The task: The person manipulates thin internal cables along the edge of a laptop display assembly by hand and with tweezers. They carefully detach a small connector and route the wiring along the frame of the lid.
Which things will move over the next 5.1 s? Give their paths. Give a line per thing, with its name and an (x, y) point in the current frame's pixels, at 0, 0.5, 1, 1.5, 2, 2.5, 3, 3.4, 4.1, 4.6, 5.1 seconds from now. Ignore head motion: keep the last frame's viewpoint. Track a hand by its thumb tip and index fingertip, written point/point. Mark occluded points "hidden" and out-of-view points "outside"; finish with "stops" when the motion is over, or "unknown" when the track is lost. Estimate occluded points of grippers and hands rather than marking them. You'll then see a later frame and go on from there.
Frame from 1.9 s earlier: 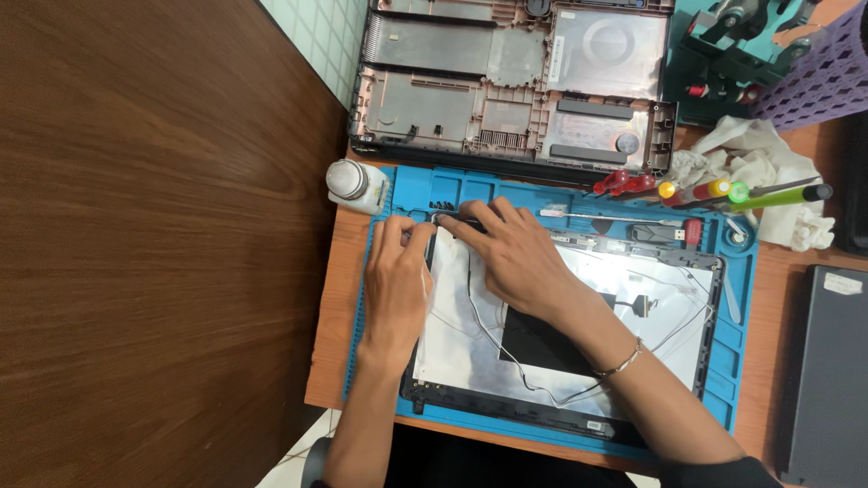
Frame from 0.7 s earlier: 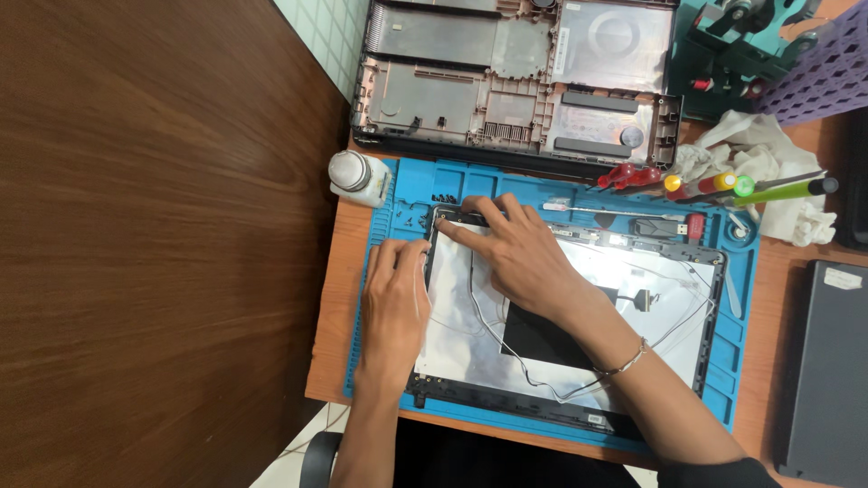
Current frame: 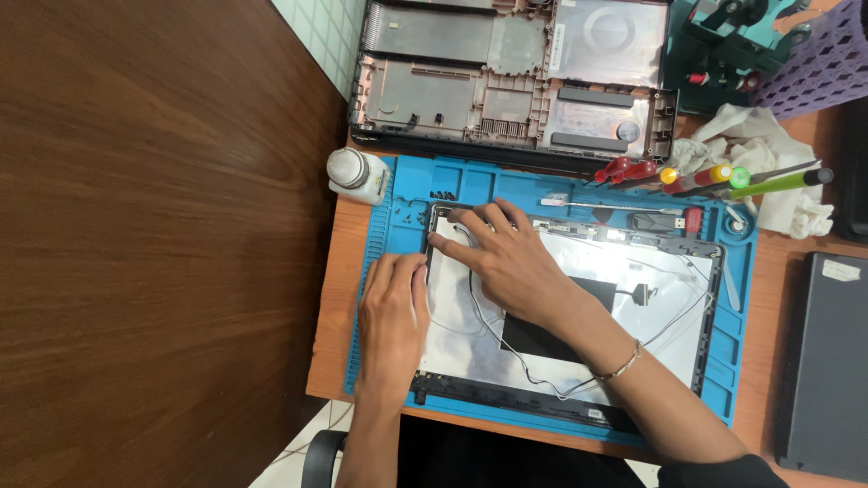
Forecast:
display cable with connectors and thin white lead: (426, 306) (429, 311) (422, 316) (412, 315) (423, 331) (420, 350) (430, 353) (425, 357) (419, 357) (414, 370) (414, 375)
left hand: (422, 269)/(421, 260) (416, 283)/(426, 263) (415, 286)/(414, 271) (412, 284)/(414, 266) (414, 311)/(412, 291) (414, 319)/(415, 298) (413, 331)/(420, 307) (411, 327)/(410, 311) (407, 344)/(405, 325) (400, 357)/(401, 327) (405, 345)/(398, 323)
right hand: (486, 260)/(434, 235) (489, 262)/(431, 238) (493, 260)/(430, 243) (493, 271)/(430, 247) (487, 280)/(431, 250) (469, 299)/(419, 281) (469, 306)/(419, 286) (470, 312)/(419, 289) (463, 317)/(420, 296) (461, 337)/(416, 310) (469, 349)/(416, 325)

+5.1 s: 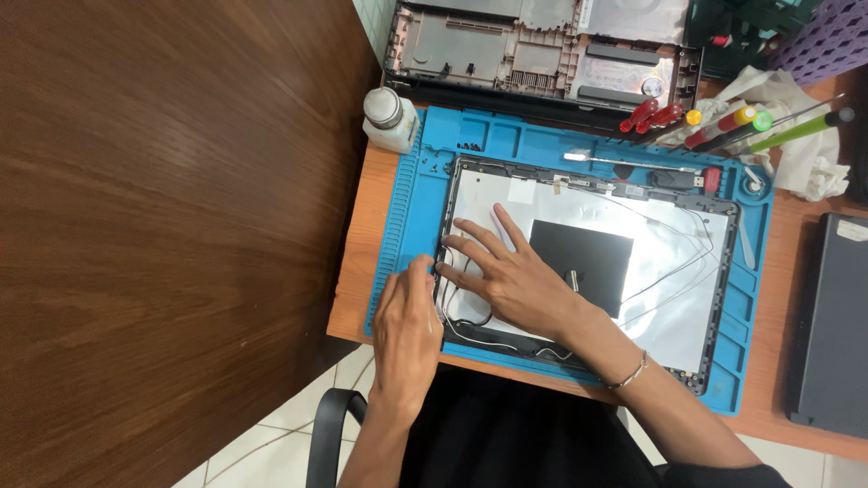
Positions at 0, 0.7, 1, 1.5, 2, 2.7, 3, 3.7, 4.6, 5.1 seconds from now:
left hand: (430, 284)/(424, 261) (424, 300)/(427, 272) (428, 303)/(433, 274) (423, 310)/(421, 301) (429, 330)/(431, 301) (427, 326)/(430, 287) (434, 321)/(429, 276) (427, 316)/(410, 287) (428, 334)/(425, 318) (424, 349)/(426, 327)
right hand: (489, 296)/(439, 269) (485, 294)/(439, 274) (478, 295)/(439, 272) (477, 299)/(443, 280) (475, 303)/(439, 286) (474, 310)/(437, 297) (477, 303)/(439, 302) (471, 316)/(443, 310) (471, 325)/(437, 314) (468, 323)/(438, 318)

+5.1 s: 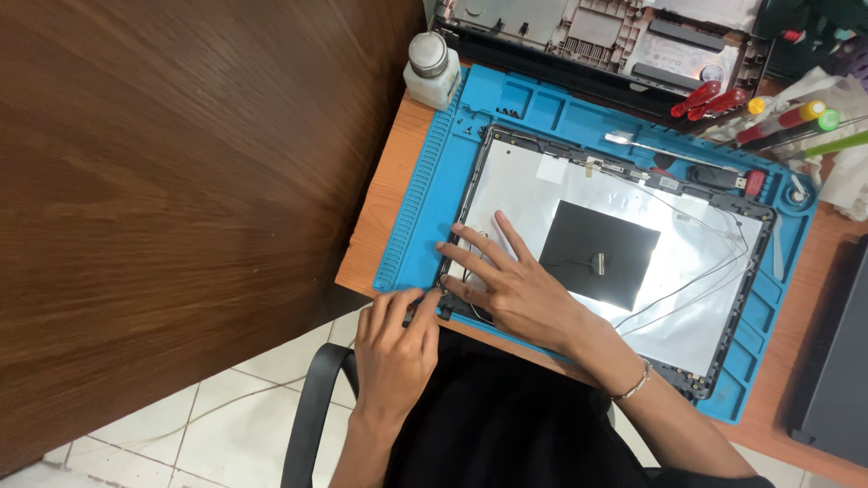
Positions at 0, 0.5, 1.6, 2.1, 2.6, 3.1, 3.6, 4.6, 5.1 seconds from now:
display cable with connectors and thin white lead: (448, 294) (454, 296) (444, 301) (437, 303) (476, 294) (480, 299) (458, 292) stops
black and white antenna wires: (620, 325) (620, 325) (594, 351) (604, 356) (594, 333) (688, 326) (698, 330) (655, 374) (655, 374)
left hand: (427, 315)/(433, 293) (428, 312)/(431, 294) (426, 320)/(429, 305) (426, 311)/(426, 287) (491, 296)/(495, 276) (483, 280)/(494, 262) (446, 299)/(458, 283) (447, 301)/(456, 292) (409, 305)/(431, 295)
right hand: (476, 297)/(446, 286) (510, 294)/(477, 260) (473, 347)/(478, 340) (486, 352)/(485, 341) (585, 340)/(586, 336) (696, 337)/(721, 324) (674, 329)/(726, 276) (639, 389)/(721, 300) (492, 321)/(494, 302)

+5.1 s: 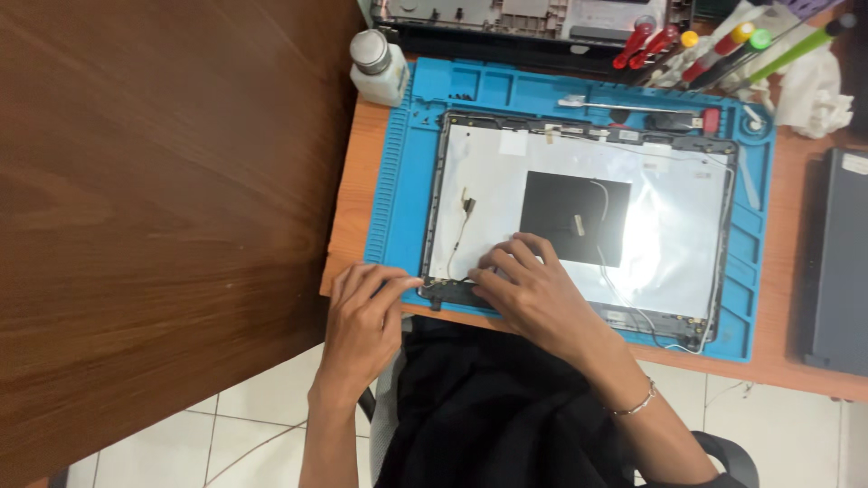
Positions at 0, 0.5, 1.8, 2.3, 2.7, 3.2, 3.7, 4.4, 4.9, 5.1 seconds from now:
laptop display lid with silver foil lining: (575, 222) (575, 222) (575, 222) (597, 212) (602, 198) (609, 186) (605, 179) stops
display cable with connectors and thin white lead: (448, 279) (450, 281) (487, 284) (487, 284) (487, 284) (487, 284) (482, 239) (472, 261) stops
left hand: (395, 296)/(415, 282) (394, 291)/(419, 283) (436, 212)/(423, 183) (452, 183)/(449, 170) (459, 172)/(455, 158) (456, 170)/(461, 152) (430, 239)/(452, 226) (424, 246)/(446, 232) (427, 250)/(446, 239) (427, 250)/(445, 239)
right hand: (478, 294)/(477, 275) (471, 302)/(477, 293) (738, 242)/(778, 214) (747, 240)/(764, 208) (750, 230)/(764, 200) (762, 216)/(788, 184) (485, 257)/(483, 222) (473, 271)/(479, 248) stops

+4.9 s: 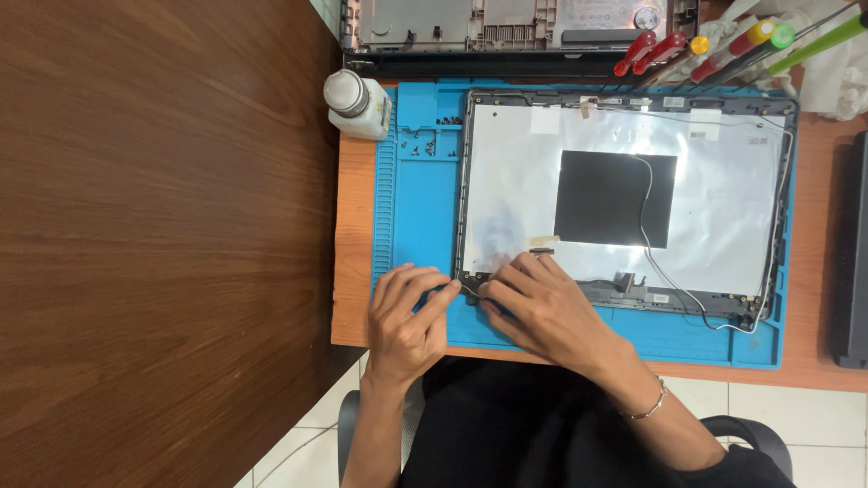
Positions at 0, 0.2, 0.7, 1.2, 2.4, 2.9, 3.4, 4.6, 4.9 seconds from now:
display cable with connectors and thin white lead: (480, 294) (481, 292) (482, 282) (482, 279) (494, 290) (490, 291) (489, 278) (495, 289) (499, 291)
right hand: (487, 313)/(491, 295) (492, 310)/(494, 291) (491, 295)/(489, 278) (489, 286)/(487, 269) (493, 295)/(493, 285) (495, 291)/(499, 287) (491, 280)/(500, 278) (494, 311)/(499, 290) (508, 313)/(511, 291)

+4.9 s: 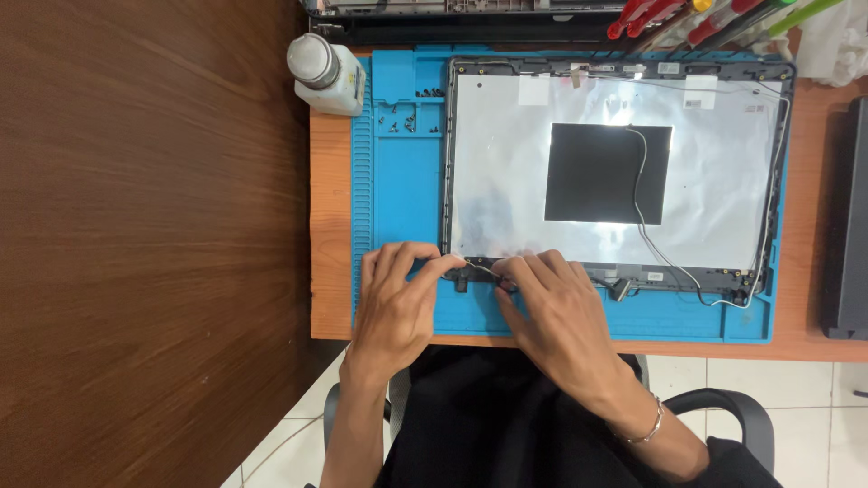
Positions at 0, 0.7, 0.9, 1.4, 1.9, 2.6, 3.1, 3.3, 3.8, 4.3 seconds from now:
display cable with connectors and thin white lead: (488, 272) (486, 285) (482, 286) (476, 285) (482, 273) (477, 278) (479, 269) (476, 274) (473, 270) (470, 278)
left hand: (430, 279)/(457, 261) (431, 279)/(456, 261) (425, 276)/(451, 256) (424, 281)/(443, 265) (424, 276)/(446, 267) (427, 279)/(448, 267) (432, 292)/(455, 270) (433, 287)/(454, 270) (420, 286)/(443, 272) (428, 284)/(447, 268)
right hand: (498, 295)/(501, 271) (493, 309)/(485, 283) (492, 308)/(482, 279) (495, 306)/(479, 281) (489, 297)/(489, 275) (488, 294)/(484, 279) (482, 281)/(488, 268) (480, 284)/(483, 273) (476, 282)/(479, 269) (475, 291)/(475, 277)

